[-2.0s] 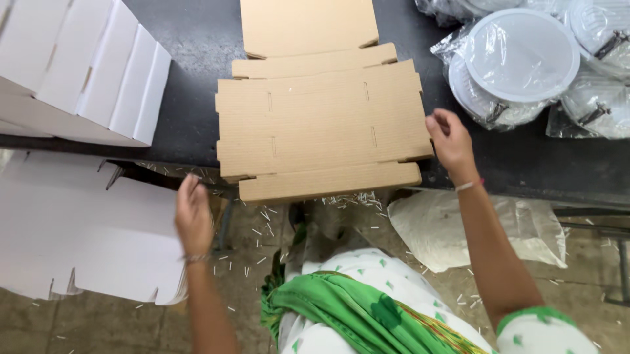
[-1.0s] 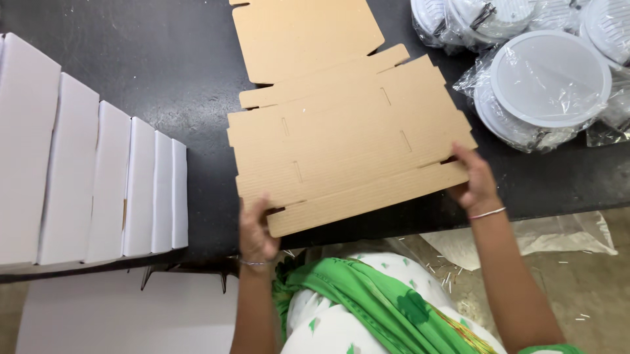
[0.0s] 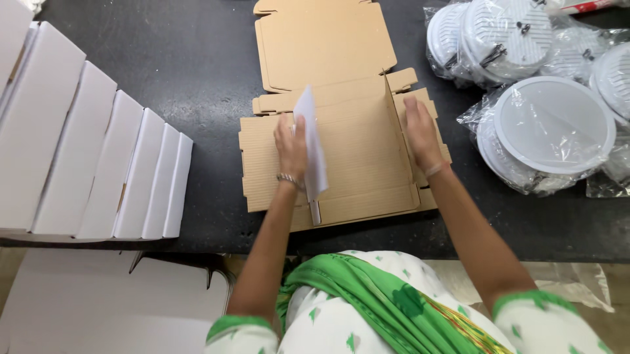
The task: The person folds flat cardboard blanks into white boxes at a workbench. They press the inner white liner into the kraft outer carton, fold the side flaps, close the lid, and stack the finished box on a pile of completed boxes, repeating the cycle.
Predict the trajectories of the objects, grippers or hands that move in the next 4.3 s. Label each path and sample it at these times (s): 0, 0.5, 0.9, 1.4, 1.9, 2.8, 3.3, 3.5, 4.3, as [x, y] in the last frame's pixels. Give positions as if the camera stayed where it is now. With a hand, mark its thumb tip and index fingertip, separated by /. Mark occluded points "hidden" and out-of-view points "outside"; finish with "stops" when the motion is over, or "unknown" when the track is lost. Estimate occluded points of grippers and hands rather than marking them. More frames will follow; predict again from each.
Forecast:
cardboard box blank, kraft inside and white outside: [354, 148] [344, 156] [343, 154] [344, 154] [342, 144] [347, 137] [345, 139] [343, 135] [359, 136]
left hand: [306, 118]/[296, 118] [294, 108]/[277, 110] [319, 118]/[306, 102] [273, 74]/[287, 94] [318, 238]/[312, 222] [240, 91]/[252, 80] [255, 79]/[289, 88] [262, 86]/[286, 97] [310, 111]/[287, 104]
right hand: [406, 98]/[395, 106] [377, 97]/[384, 93] [351, 115]/[365, 95] [398, 62]/[378, 88] [406, 216]/[403, 210] [370, 184]/[363, 181] [372, 186]/[360, 183] [373, 185]/[360, 182] [355, 201]/[343, 188]

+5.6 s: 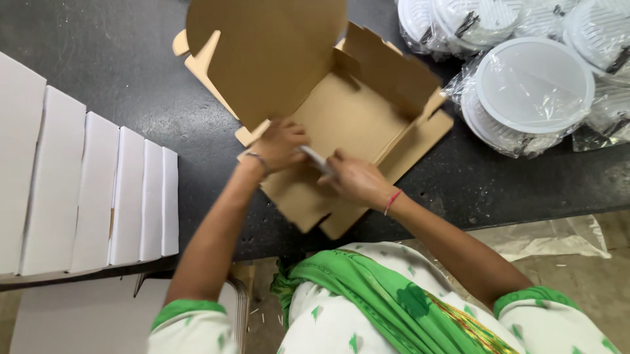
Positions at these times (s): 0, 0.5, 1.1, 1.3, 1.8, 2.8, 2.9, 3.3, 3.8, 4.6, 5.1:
cardboard box blank, kraft inside and white outside: [343, 116] [305, 120] [325, 117] [324, 115] [318, 106] [322, 123] [320, 120] [316, 125] [326, 129] [324, 125] [323, 132]
round white light in plastic wrap: [534, 86] [534, 86] [534, 86] [534, 86] [534, 86] [534, 86] [534, 86] [529, 87] [504, 63] [326, 138] [326, 138]
left hand: [301, 153]/[298, 146] [317, 181]/[326, 181] [363, 187]/[345, 167] [353, 177]/[345, 165] [336, 155]/[329, 134] [365, 147]/[356, 151] [364, 145]/[357, 143] [357, 179]/[352, 154] [352, 180]/[356, 173] [244, 57]/[206, 31] [260, 114]/[250, 81]
right hand: [328, 179]/[331, 172] [392, 125]/[384, 122] [406, 132]/[389, 128] [401, 128]/[385, 131] [374, 121]/[354, 104] [369, 146]/[371, 130] [368, 138]/[367, 122] [452, 106]/[474, 70] [557, 18]/[546, 30] [391, 23]/outside [385, 93]/[382, 64]

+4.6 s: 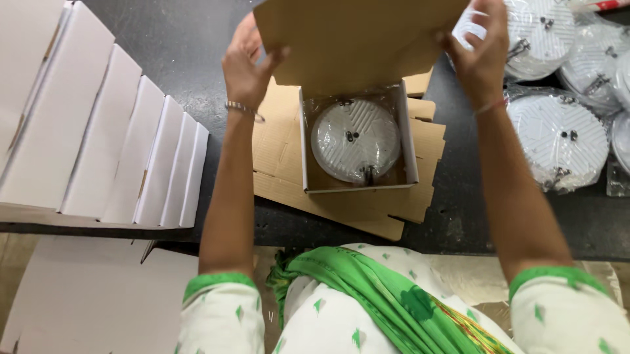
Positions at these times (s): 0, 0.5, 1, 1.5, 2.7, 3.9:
cardboard box blank, kraft inside and white outside: [354, 128] [353, 134] [352, 143] [363, 68] [362, 41] [360, 50]
left hand: [289, 49]/[257, 18] [294, 107]/[291, 72] [306, 205]/[305, 155] [306, 73]/[271, 22] outside [300, 64]/[292, 17]
right hand: [439, 39]/[464, 14] [423, 105]/[425, 77] [402, 206]/[402, 155] [443, 55]/[447, 36] outside [455, 139]/[454, 141]

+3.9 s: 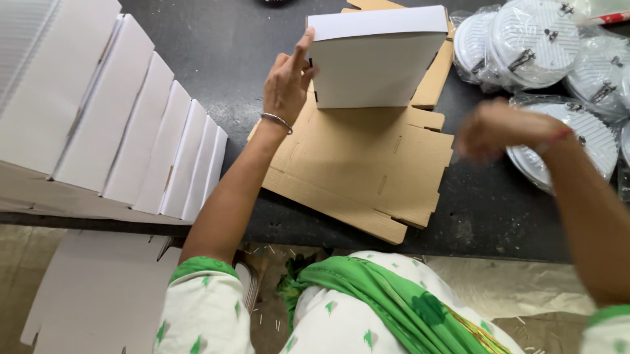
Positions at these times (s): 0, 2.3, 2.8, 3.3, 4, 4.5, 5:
cardboard box blank, kraft inside and white outside: [345, 155] [345, 155] [349, 152] [366, 147] [367, 145] [358, 141] [364, 148]
left hand: [315, 72]/[310, 29] [221, 153]/[185, 131] [271, 175]/[247, 162] [282, 183]/[263, 173] [320, 192]/[311, 166] [351, 167]/[341, 157] [316, 103]/[309, 104]
right hand: [464, 143]/[462, 146] [277, 64]/[277, 67] [451, 180]/[462, 171] [471, 157]/[477, 145] [420, 174]/[426, 157] [385, 160]/[381, 150] [398, 96]/[404, 89]

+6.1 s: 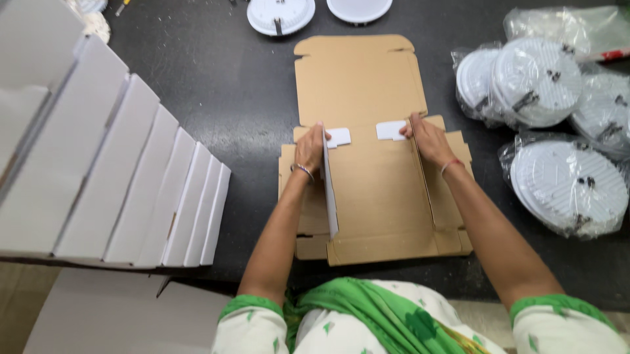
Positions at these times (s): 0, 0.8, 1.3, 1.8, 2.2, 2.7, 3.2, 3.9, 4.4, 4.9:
cardboard box blank, kraft inside and white outside: [377, 192] [368, 187] [371, 166] [369, 161] [366, 181] [370, 177] [386, 221] stops
left hand: [319, 118]/[327, 134] [359, 276]/[350, 249] [355, 206]/[361, 183] [331, 144]/[327, 129] [280, 128]/[288, 119] [295, 102]/[306, 100] [304, 164]/[324, 163] [294, 163]/[319, 160] [291, 167]/[322, 161] [306, 177]/[320, 178]
right hand: [413, 109]/[407, 135] [415, 268]/[418, 254] [374, 266]/[382, 229] [369, 236]/[361, 228] [380, 229]/[376, 226] [395, 227]/[386, 223] [418, 281]/[410, 271] [451, 151]/[459, 140] [423, 161]/[424, 156] [425, 284]/[411, 273]

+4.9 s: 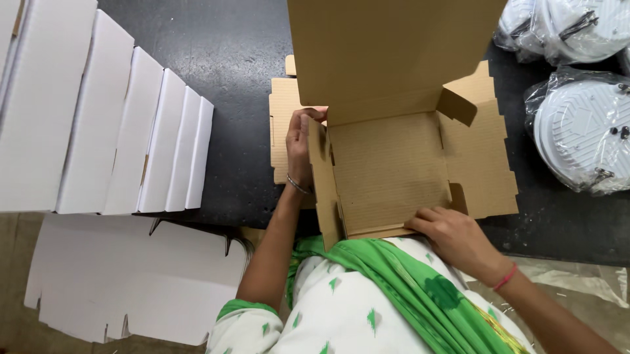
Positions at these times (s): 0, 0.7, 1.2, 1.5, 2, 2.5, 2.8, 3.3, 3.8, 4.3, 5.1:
cardboard box blank, kraft inside and white outside: [386, 169] [395, 125] [399, 128] [403, 127] [399, 129] [396, 130] [396, 131] [390, 108] [392, 116] [356, 113] [353, 107]
left hand: [304, 119]/[320, 121] [347, 111]/[323, 94] [352, 112]/[323, 90] [352, 104]/[318, 89] [351, 112]/[303, 97] [364, 169]/[368, 134] [341, 165]/[362, 152] [357, 160]/[348, 148] [343, 154]/[340, 146] [369, 183]/[380, 182] [329, 190]/[333, 176]
right hand: [423, 236]/[410, 224] [401, 196]/[372, 187] [381, 195]/[372, 177] [390, 201]/[392, 168] [354, 193]/[365, 156] [391, 197]/[398, 165] [381, 201]/[394, 170] [382, 174]/[387, 162] [357, 180]/[367, 167] [475, 184]/[449, 162] [431, 186]/[415, 145]

